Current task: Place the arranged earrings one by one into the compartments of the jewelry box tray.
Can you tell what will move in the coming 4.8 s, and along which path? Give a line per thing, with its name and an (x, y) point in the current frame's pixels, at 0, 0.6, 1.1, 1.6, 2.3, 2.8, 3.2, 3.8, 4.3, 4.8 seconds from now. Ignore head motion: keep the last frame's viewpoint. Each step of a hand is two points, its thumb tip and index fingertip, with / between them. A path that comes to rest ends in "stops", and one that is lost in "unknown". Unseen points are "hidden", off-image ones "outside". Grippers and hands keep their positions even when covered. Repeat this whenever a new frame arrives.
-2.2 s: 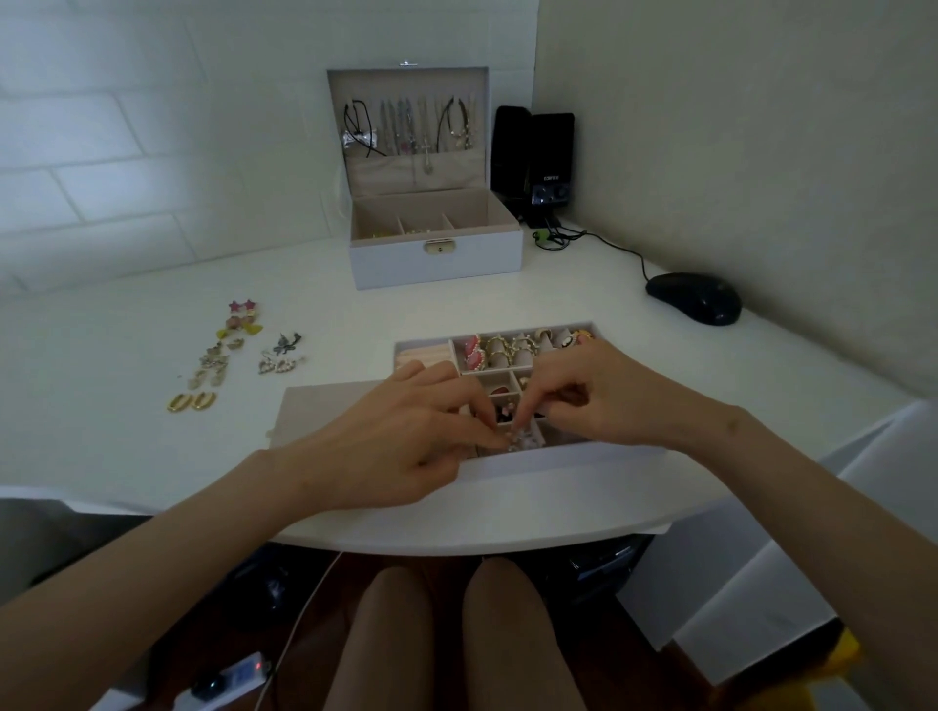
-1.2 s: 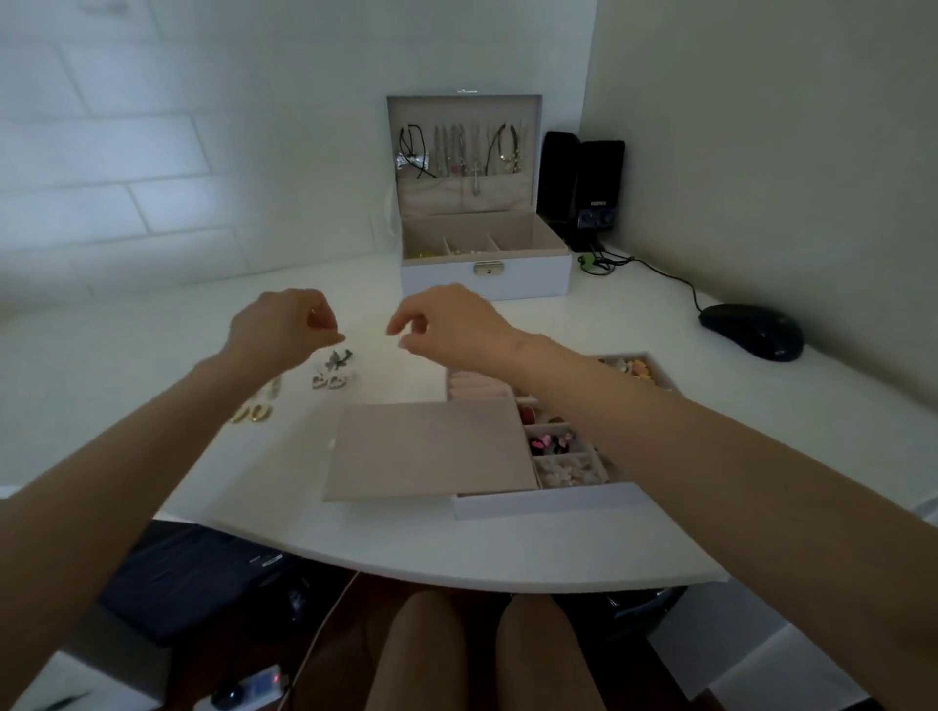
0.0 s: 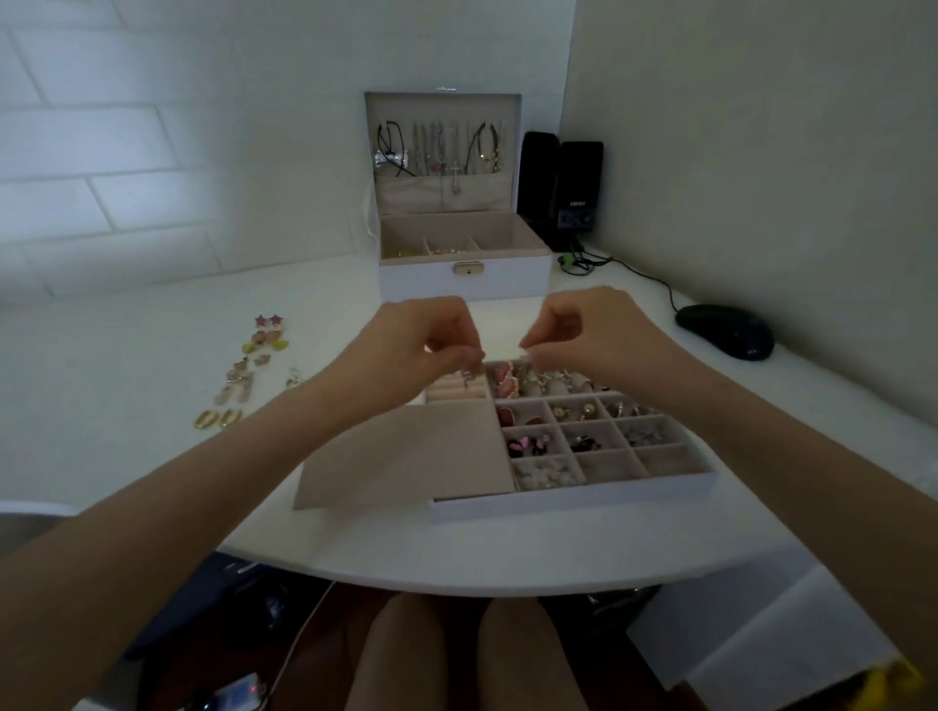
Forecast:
dark silver dangling earring: (466, 377) (542, 433) (598, 475) stops
dark silver dangling earring: (528, 371) (651, 428) (612, 472) stops
silver heart earring: (292, 383) (292, 383) (292, 383) (292, 383) (292, 383) (318, 363) (466, 369) (641, 440) (652, 442) (655, 468)
silver heart earring: (312, 384) (312, 384) (312, 384) (312, 384) (312, 384) (343, 364) (503, 379) (649, 441) (664, 467) (664, 467)
left hand: (479, 352)/(477, 356) (618, 450)/(617, 447) (567, 407)/(570, 403) (506, 397)/(507, 394) (300, 355)/(282, 366) (320, 342)/(306, 345) (479, 341)/(466, 343) (650, 409)/(639, 408) (668, 413)/(658, 412) (688, 444)/(685, 426)
right hand: (522, 358)/(524, 351) (650, 415)/(660, 405) (598, 459)/(603, 451) (543, 411)/(540, 410) (330, 365)/(312, 359) (340, 360)/(343, 352) (496, 369)/(497, 361) (661, 449)/(666, 442) (680, 432)/(675, 435) (705, 405)/(703, 409)

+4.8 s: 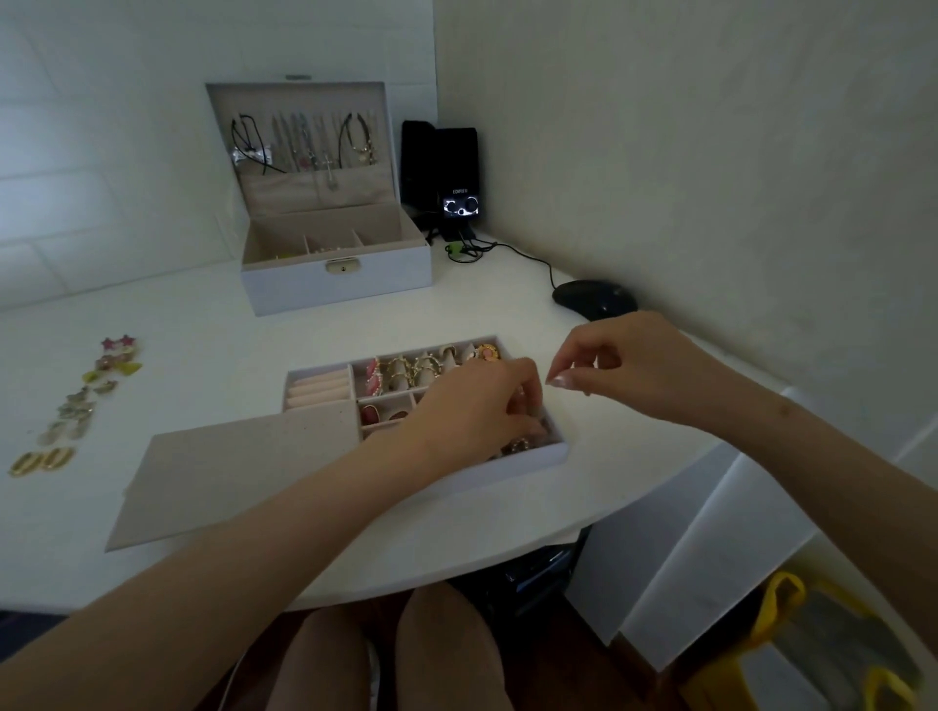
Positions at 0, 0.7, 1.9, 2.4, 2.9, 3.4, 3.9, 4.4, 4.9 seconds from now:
beige tray cover flap: (245, 471) (245, 471) (453, 426) (450, 424) (448, 425) (424, 416) stops
yellow earring: (91, 375) (91, 375) (91, 375) (91, 375) (91, 375) (91, 375) (85, 371) (78, 368) (71, 364)
yellow earring: (129, 368) (129, 368) (129, 368) (129, 368) (129, 368) (129, 368) (129, 368) (128, 369) (134, 347)
left hand: (544, 418)/(542, 401) (441, 513)/(411, 530) (371, 530)/(378, 479) (406, 496)/(421, 450) (421, 520)/(443, 454) (369, 483)/(385, 436) (98, 338)/(88, 332) (118, 368)/(99, 362) (104, 362)/(72, 354)
right hand: (550, 379)/(549, 383) (523, 390)/(504, 377) (501, 403)/(494, 368) (488, 425)/(484, 376) (530, 446)/(485, 389) (418, 387)/(406, 359) (171, 344)/(184, 336) (119, 374)/(147, 355) (154, 356)/(156, 343)

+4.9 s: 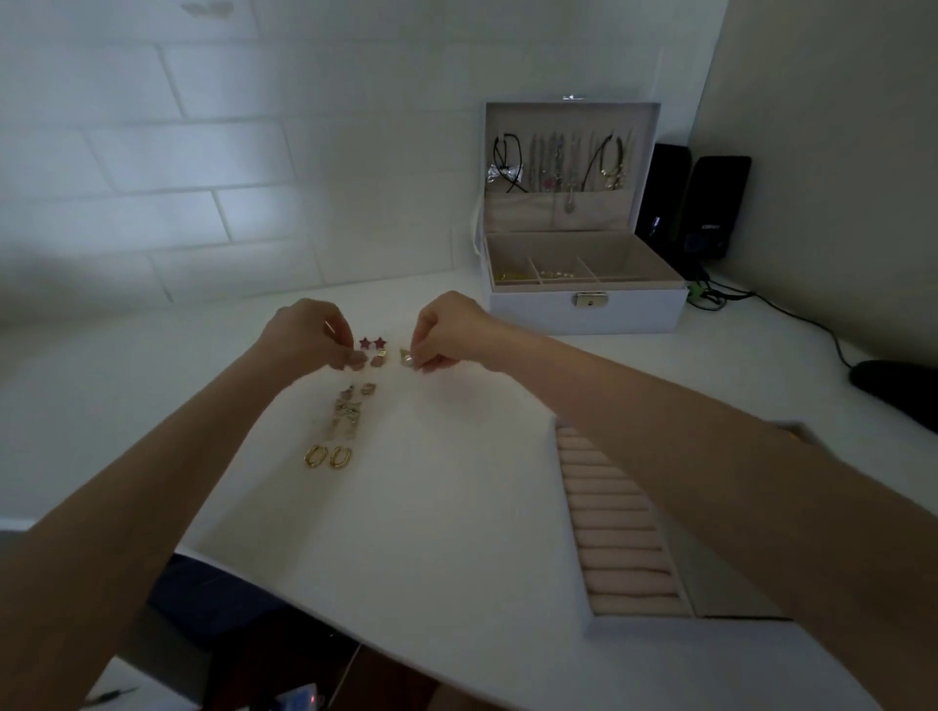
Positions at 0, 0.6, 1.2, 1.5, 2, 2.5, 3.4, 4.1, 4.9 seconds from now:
yellow earring: (352, 364) (580, 433) (571, 433) stops
yellow earring: (406, 358) (612, 423) (607, 434) stops
pink and gold earring: (359, 361) (359, 361) (359, 361) (359, 361) (359, 361) (359, 361) (357, 359) (370, 367) (498, 374)
pink and gold earring: (378, 361) (378, 361) (378, 361) (378, 361) (378, 361) (378, 361) (379, 358) (399, 372) (522, 357)
left hand: (371, 364)/(349, 352) (578, 425)/(580, 422) (574, 418)/(577, 403) (590, 426)/(565, 394) (583, 424)/(558, 397) (534, 386)/(511, 374) (369, 352)/(356, 350) (365, 361)/(374, 354) (503, 373)/(504, 368)
right hand: (412, 367)/(419, 356) (606, 422)/(596, 414) (595, 428)/(591, 411) (586, 426)/(586, 408) (589, 431)/(603, 409) (551, 387)/(563, 376) (373, 353)/(389, 344) (396, 361)/(396, 352) (519, 361)/(517, 345)

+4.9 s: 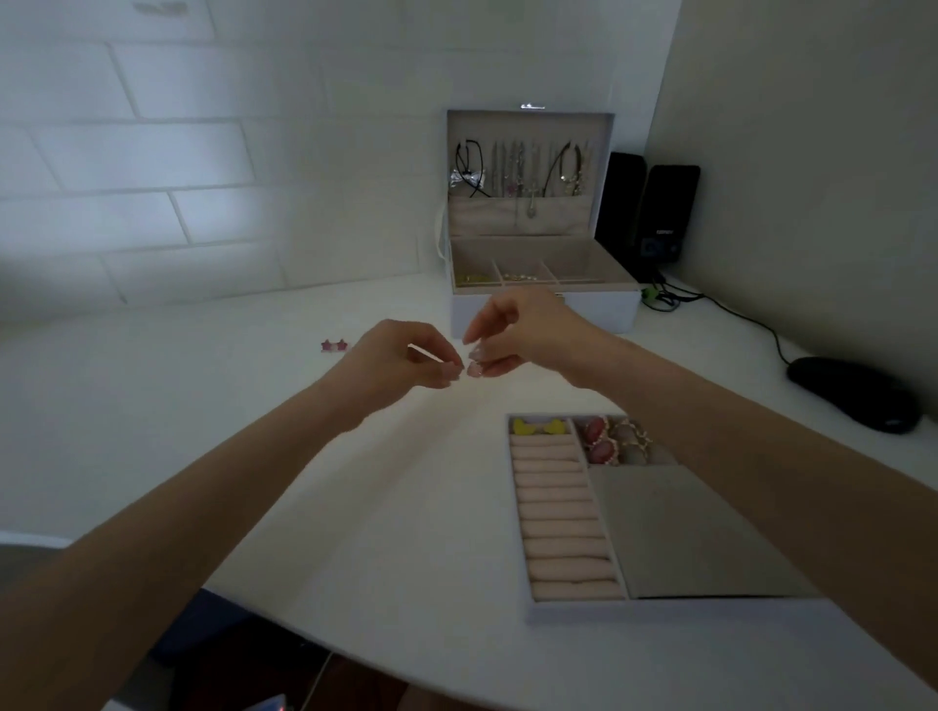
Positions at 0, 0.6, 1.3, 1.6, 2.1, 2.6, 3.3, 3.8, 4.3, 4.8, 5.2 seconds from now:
pink and gold earring: (453, 372) (531, 437) (525, 446) (534, 414) (531, 421) (528, 437) (514, 442) (518, 442) stops
pink and gold earring: (475, 356) (577, 451) (565, 446) stops
left hand: (458, 372)/(459, 367) (539, 424)/(539, 418) (540, 434)/(532, 420) (539, 406)/(532, 405) (534, 422)/(529, 412) (527, 429)/(524, 426) (514, 416)/(514, 405) (531, 432)/(508, 406) (526, 440)/(502, 423) (531, 431)/(498, 428) (335, 332)/(317, 323)
right hand: (474, 360)/(471, 344) (556, 437)/(550, 413) (539, 436)/(538, 416) (534, 436)/(539, 398) (530, 442)/(531, 409) (529, 450)/(529, 423) (522, 455)/(517, 418) (529, 449)/(521, 406) (543, 450)/(533, 414) (525, 414)/(523, 407) (375, 348)/(378, 338)

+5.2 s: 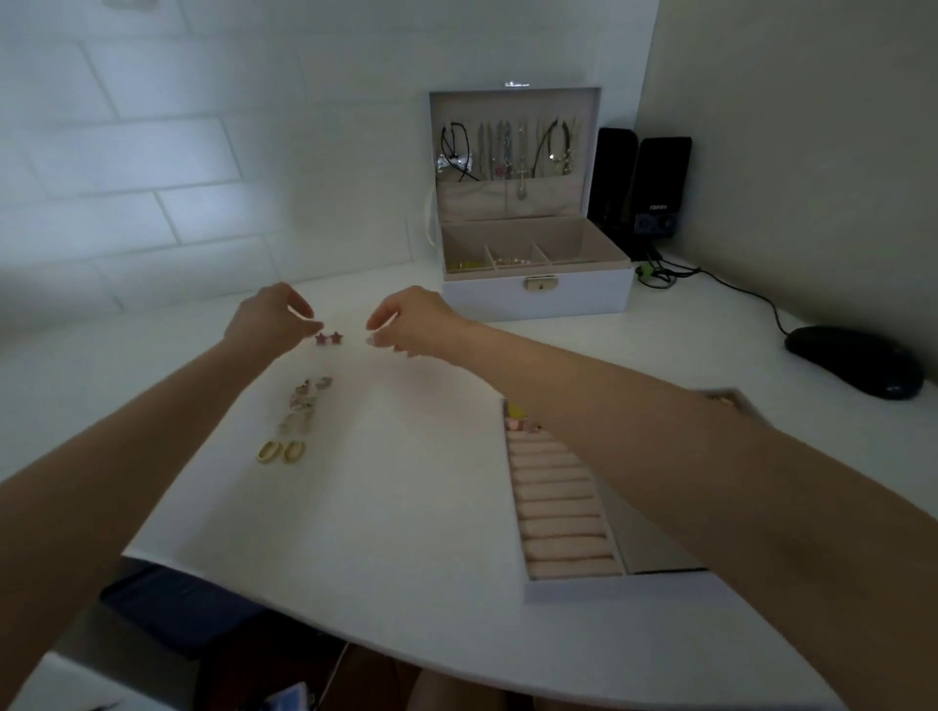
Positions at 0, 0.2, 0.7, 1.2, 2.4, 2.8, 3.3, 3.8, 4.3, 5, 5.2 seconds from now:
pink star earring: (321, 339) (321, 334) (348, 347) (500, 412) (526, 436) (531, 440) (527, 441) hidden hidden hidden hidden
pink star earring: (336, 339) (336, 335) (361, 348) (532, 415) (560, 434) (555, 439) hidden hidden hidden (553, 439) (553, 439)
small gold crystal earring: (305, 386) (305, 386) (305, 386) (305, 386) (305, 386) (305, 386) (302, 386) (299, 386) (311, 378) (520, 446) (533, 471)
small gold crystal earring: (324, 383) (324, 383) (324, 383) (324, 383) (324, 383) (324, 383) (324, 382) (324, 382) (325, 378) (566, 434) (575, 441)
left hand: (329, 325)/(311, 317) (328, 341)/(327, 331) (354, 350)/(351, 343) (507, 414)/(505, 402) (537, 409)/(533, 406) (446, 467)/(522, 435) (424, 389)/(427, 366) (319, 388)/(298, 385) (318, 368)/(308, 376) (529, 434)/(529, 424) (546, 456)/(536, 441)
right hand: (368, 340)/(372, 329) (332, 339)/(341, 323) (362, 350)/(369, 345) (523, 417)/(529, 415) (549, 423)/(553, 415) (585, 420)/(525, 411) (494, 395)/(468, 389) (324, 373)/(322, 367) (326, 371)/(326, 369) (562, 436)/(572, 430) (579, 445)/(578, 440)

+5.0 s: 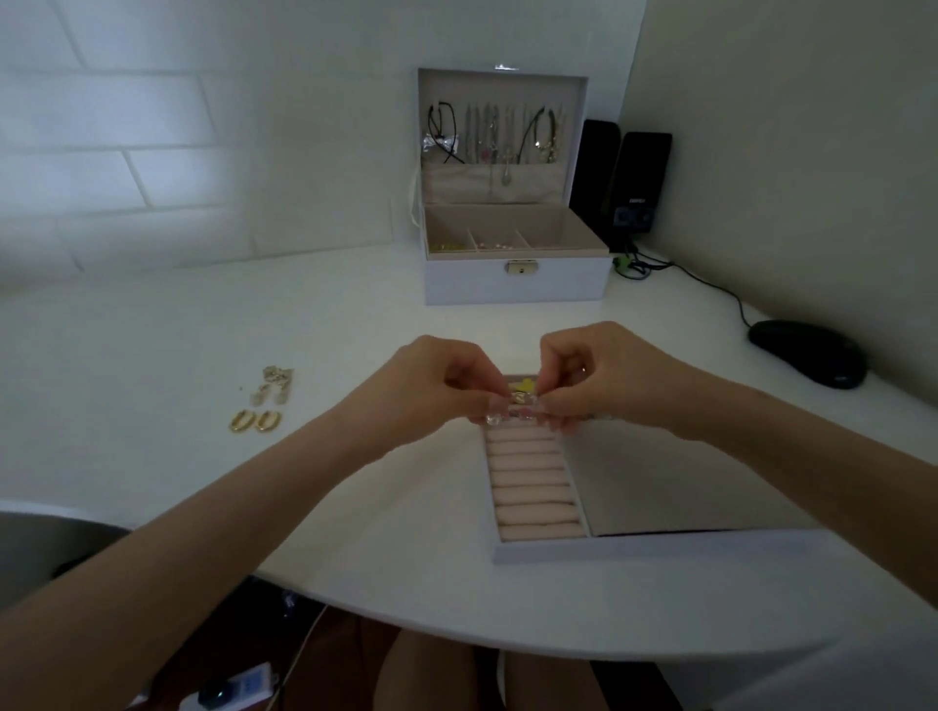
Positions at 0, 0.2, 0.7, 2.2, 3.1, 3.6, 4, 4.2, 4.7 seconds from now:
small gold crystal earring: (495, 416) (507, 440) (511, 435) (503, 433) hidden hidden (498, 419) stops
small gold crystal earring: (539, 406) (550, 413) (544, 430) (533, 427) (538, 424) (537, 424) (528, 429) (530, 430) (540, 434)
left hand: (504, 407)/(505, 397) (519, 428)/(511, 414) (517, 428)/(513, 413) (523, 404)/(516, 403) (537, 398)/(515, 402) (533, 408)/(515, 414) (520, 425)/(515, 407) (523, 432)/(515, 415) (532, 428)/(517, 413)
right hand: (536, 409)/(546, 402) (551, 418)/(551, 412) (538, 427)/(534, 422) (521, 418)/(521, 411) (533, 406)/(523, 406) (532, 412)/(523, 412) (541, 410)/(520, 416) (546, 413)/(525, 419) (558, 416)/(529, 425)

